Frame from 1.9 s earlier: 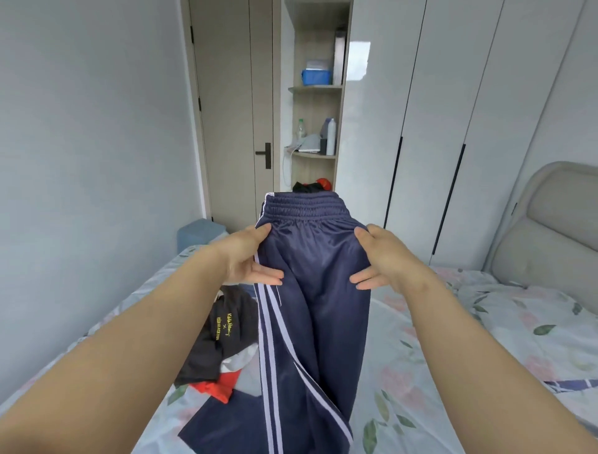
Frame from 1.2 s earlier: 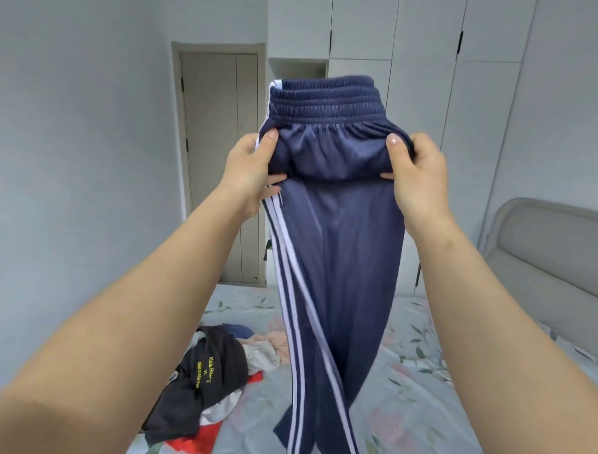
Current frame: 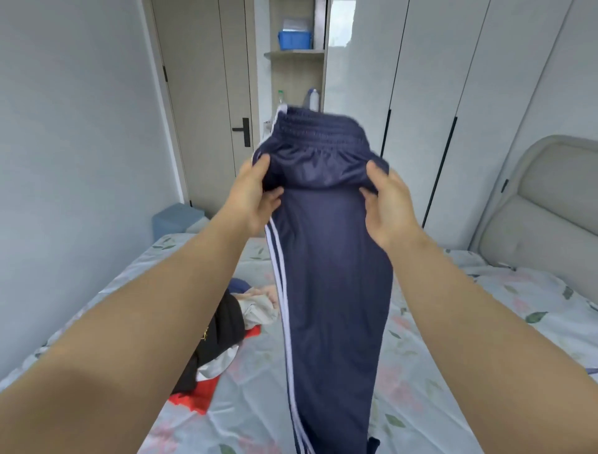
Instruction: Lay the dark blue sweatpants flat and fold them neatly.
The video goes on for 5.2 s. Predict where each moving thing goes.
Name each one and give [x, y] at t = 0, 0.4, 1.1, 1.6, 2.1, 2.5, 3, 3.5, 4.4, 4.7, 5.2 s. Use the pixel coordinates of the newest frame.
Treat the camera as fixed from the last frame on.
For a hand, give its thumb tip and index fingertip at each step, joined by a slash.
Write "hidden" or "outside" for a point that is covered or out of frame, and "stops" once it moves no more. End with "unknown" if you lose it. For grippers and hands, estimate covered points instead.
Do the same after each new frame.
dark blue sweatpants with white stripes: [329, 262] [327, 188] outside outside outside outside [306, 451] outside outside outside outside
left hand: [269, 156]/[276, 155] [243, 94]/[248, 76] outside outside [277, 427]/[268, 402] outside outside outside outside [273, 434]/[277, 421] outside
right hand: [364, 163]/[360, 157] [390, 114]/[378, 101] outside outside [326, 448]/[341, 426] outside outside outside outside outside/[358, 450] outside

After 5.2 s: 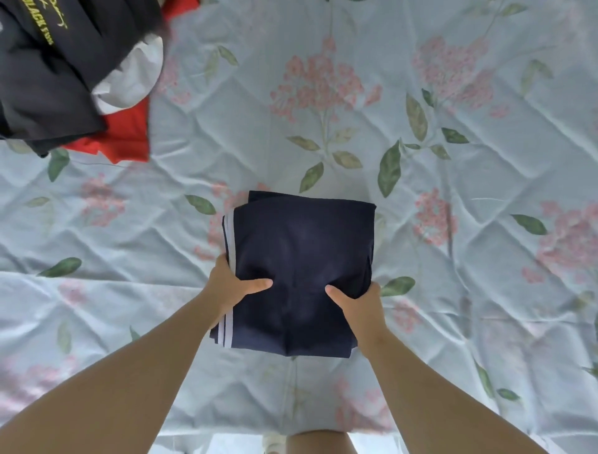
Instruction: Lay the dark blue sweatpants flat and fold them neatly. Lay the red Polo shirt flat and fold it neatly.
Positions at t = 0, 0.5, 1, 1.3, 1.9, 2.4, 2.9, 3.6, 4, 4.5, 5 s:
dark blue sweatpants with white stripes: [297, 276] [309, 364] outside outside outside outside outside stops
left hand: [271, 279]/[236, 256] [266, 316]/[269, 312] outside outside outside outside outside [432, 370]/[423, 304] [298, 440]/[300, 370] [74, 346]/[89, 304] [83, 184]/[99, 161]
right hand: [327, 284]/[353, 284] [355, 330]/[348, 324] outside outside outside outside outside outside/[578, 331] [515, 445]/[490, 362] [285, 345]/[289, 289] [184, 223]/[196, 206]

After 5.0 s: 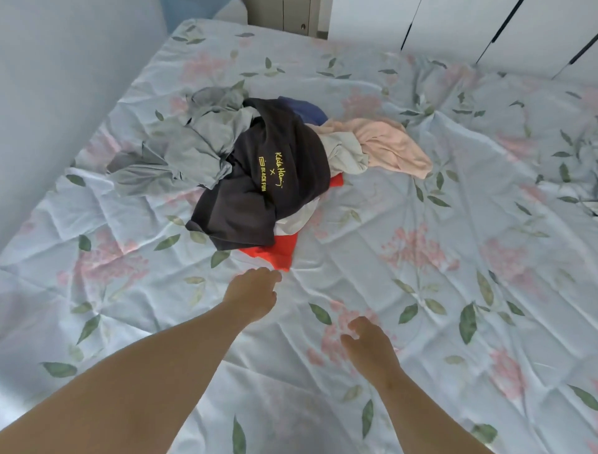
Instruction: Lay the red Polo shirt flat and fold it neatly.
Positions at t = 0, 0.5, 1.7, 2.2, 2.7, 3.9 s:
red polo shirt: [276, 252] [280, 248] hidden outside outside hidden
left hand: [272, 285]/[280, 270] [273, 256]/[275, 253] unknown

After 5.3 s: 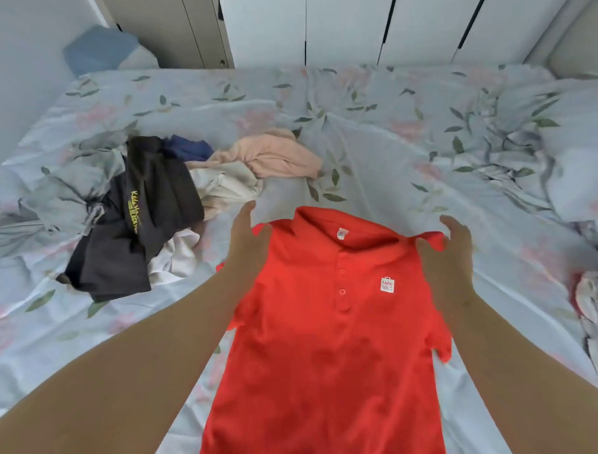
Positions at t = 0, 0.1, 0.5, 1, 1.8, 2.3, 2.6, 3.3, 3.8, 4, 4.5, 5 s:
red polo shirt: [332, 337] [329, 340] [326, 337] [320, 339] [334, 344] [337, 348] [336, 347] [325, 372] [328, 385] [326, 375] [324, 402] [323, 394]
left hand: [267, 227]/[256, 205] [273, 258]/[261, 232] [234, 301]/[206, 299] [215, 292]/[195, 288] [338, 339]/[321, 291] [337, 340]/[321, 291] [337, 340]/[320, 293] [343, 433]/[331, 388] outside outside outside outside
right hand: [421, 240]/[438, 218] [386, 262]/[410, 229] [329, 325]/[338, 291] [319, 321]/[337, 292] [383, 317]/[385, 292] [427, 306]/[431, 303] [466, 332]/[491, 311] [450, 448]/outside outside outside outside outside

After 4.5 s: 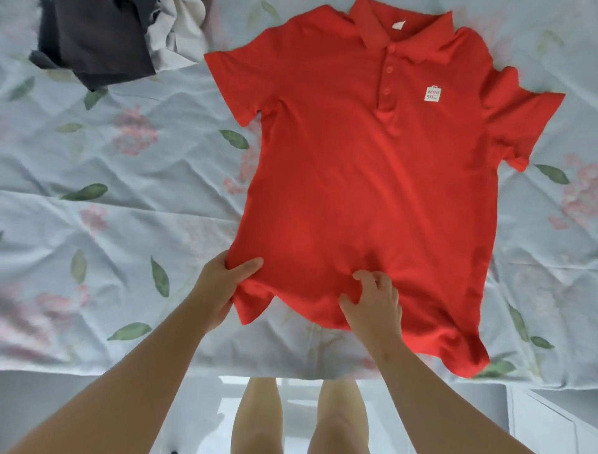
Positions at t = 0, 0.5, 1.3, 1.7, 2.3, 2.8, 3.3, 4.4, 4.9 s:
red polo shirt: [369, 187] [363, 187] [365, 174] [369, 160] [368, 184] [375, 164] [376, 164] [323, 155] [313, 168]
left hand: [264, 261]/[258, 252] [240, 302]/[223, 304] [247, 83]/[247, 106] [329, 72]/[312, 49] [367, 132]/[342, 95] [357, 124]/[340, 96] [479, 116]/[462, 112] [287, 77]/[291, 33] [293, 141]/[282, 110]
right hand: [343, 293]/[353, 270] [347, 294]/[357, 271] [344, 155]/[360, 129] [342, 159]/[355, 129] [511, 144]/[506, 151] [444, 135]/[465, 110] [468, 204]/[488, 191] [323, 201]/[325, 192] [284, 240]/[290, 250]

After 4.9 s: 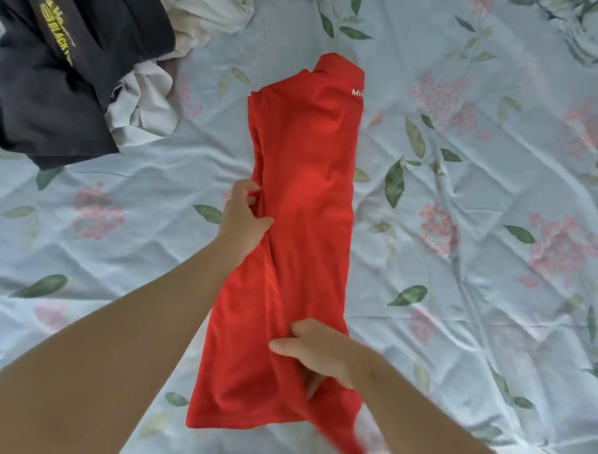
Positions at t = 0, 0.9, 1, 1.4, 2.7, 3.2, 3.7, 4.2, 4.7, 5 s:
red polo shirt: [294, 253] [290, 254] [288, 257] [287, 262] [285, 258] [298, 224] [303, 170] [303, 216] [302, 238] [302, 238]
left hand: [271, 218]/[259, 188] [228, 357]/[225, 340] [231, 367]/[229, 347] [224, 360]/[224, 353] [228, 328]/[221, 328] [235, 234]/[244, 244] [256, 268]/[268, 225] [240, 309]/[256, 297] [249, 268]/[232, 264] [240, 268]/[227, 272]
right hand: [269, 341]/[276, 350] [325, 411]/[322, 402] [333, 413]/[330, 413] [329, 410]/[320, 396] [328, 376]/[332, 382] [363, 281]/[354, 271] [321, 267]/[314, 233] [341, 308]/[323, 303] [342, 286]/[350, 292] [352, 278]/[356, 276]

